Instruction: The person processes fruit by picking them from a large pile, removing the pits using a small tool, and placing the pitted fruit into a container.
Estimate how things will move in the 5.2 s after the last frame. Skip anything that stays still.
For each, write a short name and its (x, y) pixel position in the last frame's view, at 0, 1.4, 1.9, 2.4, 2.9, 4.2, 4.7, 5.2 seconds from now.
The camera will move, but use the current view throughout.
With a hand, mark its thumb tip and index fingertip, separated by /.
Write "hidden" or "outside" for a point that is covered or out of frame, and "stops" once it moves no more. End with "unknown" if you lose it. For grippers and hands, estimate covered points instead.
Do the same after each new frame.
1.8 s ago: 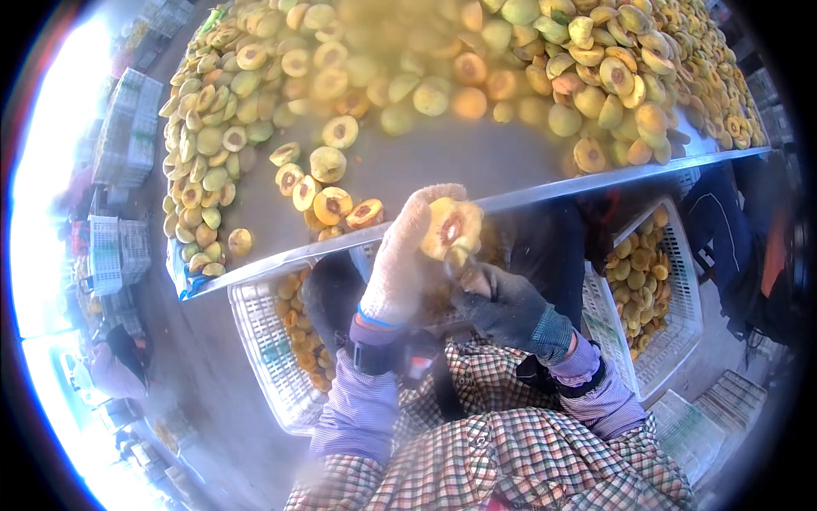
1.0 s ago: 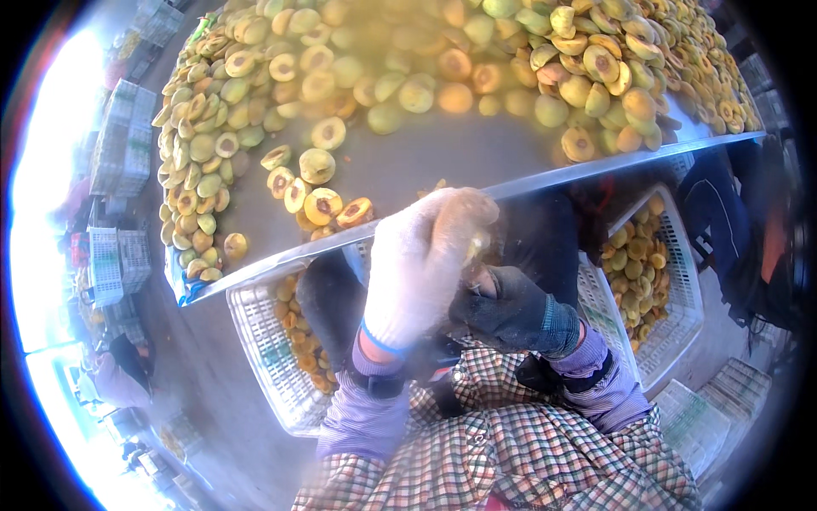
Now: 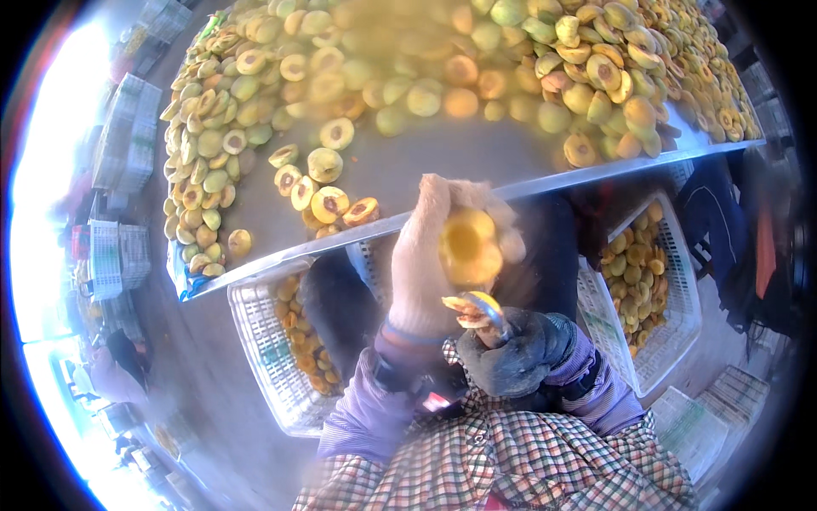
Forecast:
metal loop pitting tool: (490, 321) (464, 268) (457, 268) (473, 266) (467, 277) (482, 284) (504, 304) (521, 312)
orange-yellow peach half: (363, 212) (412, 231) (435, 249) (448, 248) (446, 261) (473, 257) (509, 283) (532, 284)
left hand: (421, 183)/(483, 196) (413, 227)/(413, 199) (388, 222)/(426, 206) (420, 256)/(434, 196) (391, 228)/(461, 219) (476, 199)/(508, 215) (522, 263)/(530, 247) (556, 277)/(560, 258)
right hand: (500, 338)/(478, 349) (451, 301)/(449, 271) (440, 312)/(441, 287) (452, 320)/(442, 293) (449, 319)/(439, 292) (463, 317)/(444, 303) (498, 357)/(456, 344) (521, 318)/(486, 343)

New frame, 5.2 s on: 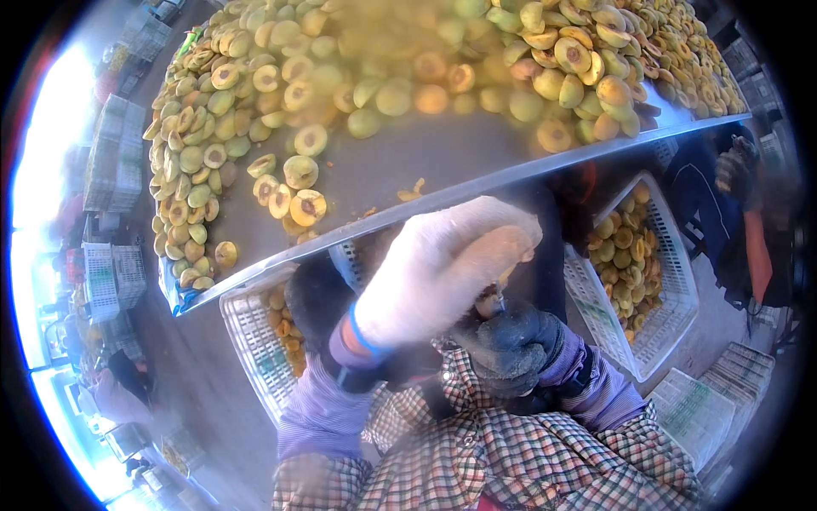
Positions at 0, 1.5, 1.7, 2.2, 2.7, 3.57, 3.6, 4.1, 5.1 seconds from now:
metal loop pitting tool: (493, 303) (481, 316) (493, 306) (456, 287) (450, 290) (519, 207) (520, 207) (512, 203) (520, 208)
orange-yellow peach half: (502, 272) (461, 241) (428, 218) (267, 303) hidden hidden hidden hidden hidden
left hand: (522, 263)/(527, 243) (416, 187)/(479, 182) (358, 181)/(431, 169) (262, 286)/(259, 276) (387, 240)/(377, 217) (343, 91)/(326, 78) (340, 85)/(321, 72) (394, 171)/(391, 164) (351, 106)/(331, 84)
right hand: (494, 309)/(459, 337) (493, 334)/(479, 356) (484, 344)/(475, 352) (454, 302)/(458, 318) (446, 303)/(452, 291) (514, 225)/(511, 232) (514, 225)/(510, 232) (501, 215)/(500, 230) (509, 226)/(505, 235)

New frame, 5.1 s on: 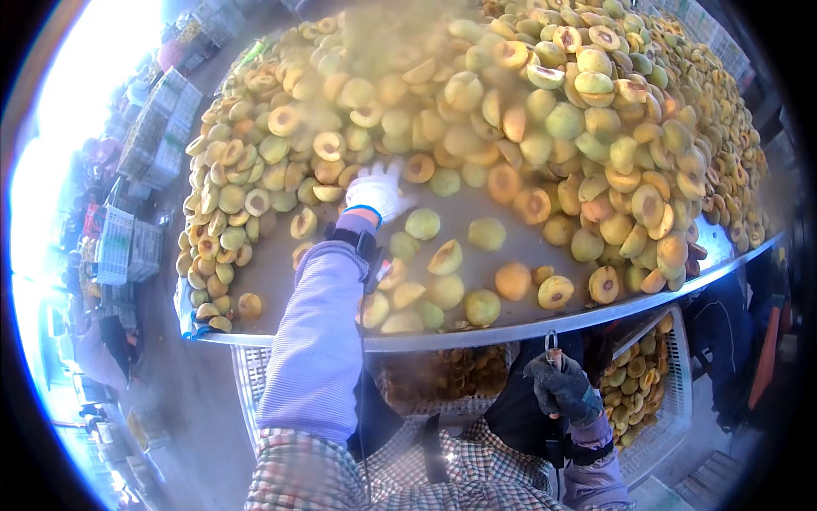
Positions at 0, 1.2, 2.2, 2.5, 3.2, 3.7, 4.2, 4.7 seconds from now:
metal loop pitting tool: (553, 350) (536, 381) (456, 440) (469, 447) (462, 428) (467, 451) (470, 450) (470, 437)
yellow peach half: hidden (477, 415) (443, 452) (452, 454) (436, 420) (456, 456) (467, 455) (453, 462)
left hand: (413, 195)/(398, 162) (484, 430)/(485, 387) (414, 444)/(455, 404) (425, 443)/(469, 385) (415, 407)/(436, 372) (419, 442)/(457, 413) (453, 449)/(472, 413) (409, 446)/(469, 427)
right hand: (537, 367)/(532, 371) (500, 410)/(497, 383) (433, 467)/(438, 453) (444, 468)/(435, 463) (443, 455)/(445, 435) (435, 468)/(428, 460) (442, 469)/(437, 467) (438, 462)/(440, 456)

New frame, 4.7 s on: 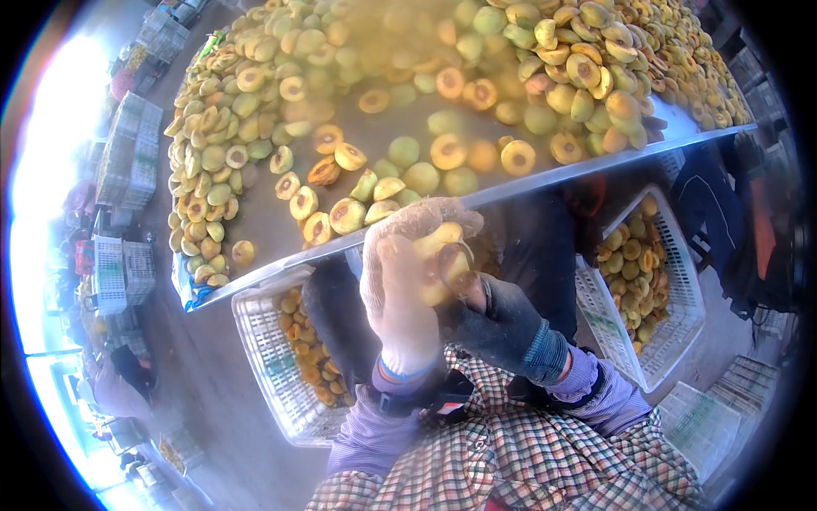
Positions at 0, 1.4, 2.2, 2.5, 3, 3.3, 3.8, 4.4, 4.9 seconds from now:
metal loop pitting tool: (465, 278) (477, 280) (455, 244) (458, 238) (445, 264) (445, 273) (507, 226) (456, 273) (461, 279)
yellow peach half: (440, 261) (318, 271) hidden hidden hidden hidden hidden hidden hidden
yellow-green peach half: (365, 184) (365, 184) (369, 176) (417, 228) (414, 243) (426, 253) (440, 256) (431, 254) (444, 252)
left hand: (386, 234)/(446, 220) (287, 247)/(309, 241) (366, 188)/(356, 176) (405, 251)/(407, 197) (359, 220)/(407, 195) (391, 237)/(416, 202) (452, 260)/(449, 217) (372, 231)/(417, 202) (410, 249)/(424, 204)
right hand: (439, 315)/(440, 311) (474, 317)/(480, 346) (447, 286)/(444, 270) (439, 278)/(436, 261) (434, 293)/(430, 272) (432, 308)/(424, 298) (475, 283)/(470, 264) (442, 304)/(432, 289) (447, 321)/(433, 314)

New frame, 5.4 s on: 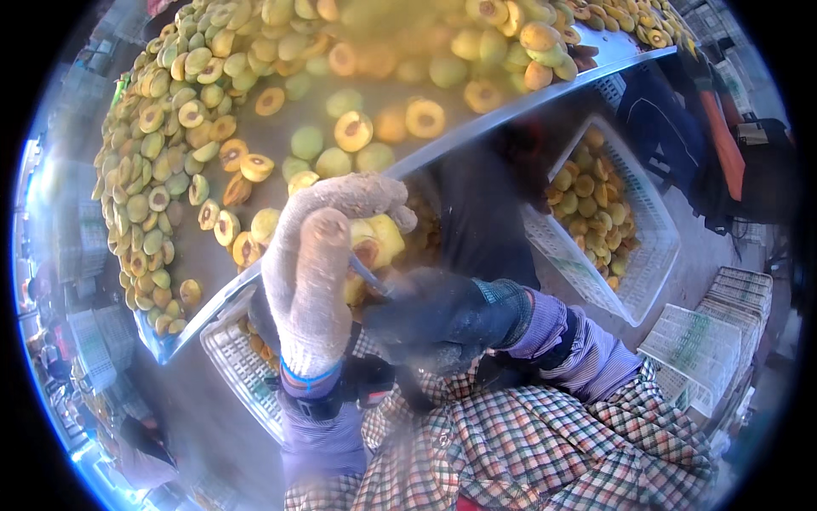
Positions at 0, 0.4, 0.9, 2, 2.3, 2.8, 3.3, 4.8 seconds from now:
metal loop pitting tool: (370, 277) (409, 279) (409, 280) (400, 216) (405, 218) (399, 236) (422, 253) hidden
yellow-green peach half: (371, 248) (357, 253) (330, 253) hidden hidden hidden hidden hidden
green-yellow peach half: (333, 164) (333, 164) (333, 164) (358, 132) (395, 193) (376, 222) (412, 219) hidden
left hand: (320, 208)/(370, 189) (368, 231)/(407, 208) (307, 200)/(370, 185) (356, 126)/(330, 121) (356, 159)/(373, 147) (306, 206)/(339, 172) (386, 199)/(388, 173) (419, 227)/(404, 184)
right hand: (386, 347)/(385, 347) (400, 312)/(426, 352) (414, 312)/(417, 352) (384, 262)/(386, 256) (389, 246)/(390, 243) (389, 274)/(385, 268) (424, 315)/(393, 303) (425, 304)/(416, 321)

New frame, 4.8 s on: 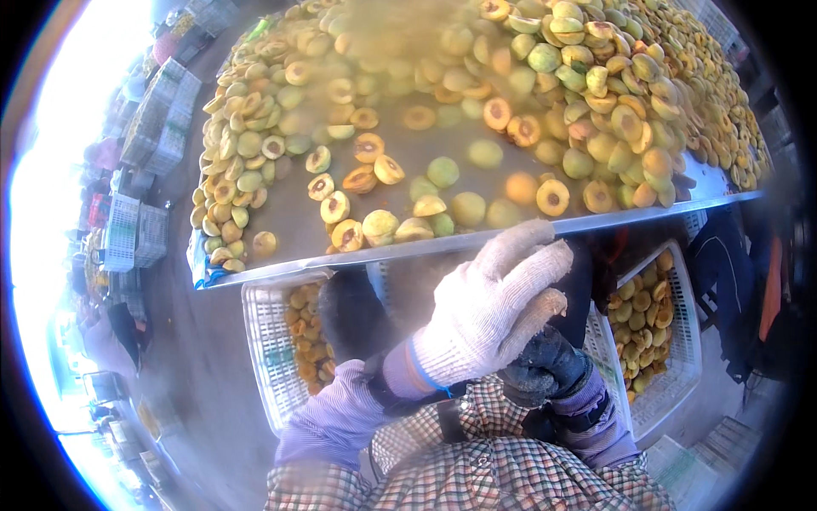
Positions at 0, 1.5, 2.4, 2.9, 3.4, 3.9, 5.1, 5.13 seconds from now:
metal loop pitting tool: hidden hidden hidden (512, 314) (526, 318) (526, 316) (509, 291) (511, 290)
pale yellow peach half: (429, 206) (429, 206) (429, 206) (429, 206) (429, 206) (429, 206) (441, 188) (446, 187)
left hand: (553, 289)/(560, 255) (542, 266)/(536, 251) (537, 269)/(535, 229) (522, 271)/(526, 248) (526, 268)/(545, 261) (520, 243)/(545, 247) (442, 194)/(428, 182) (444, 195)/(435, 183)
right hand: (514, 348)/(500, 358) (490, 293)/(493, 298) (518, 314)/(511, 296) (492, 333)/(476, 346) (515, 333)/(513, 365) (525, 338)/(531, 376) (496, 333)/(492, 329) (495, 330)/(492, 326)

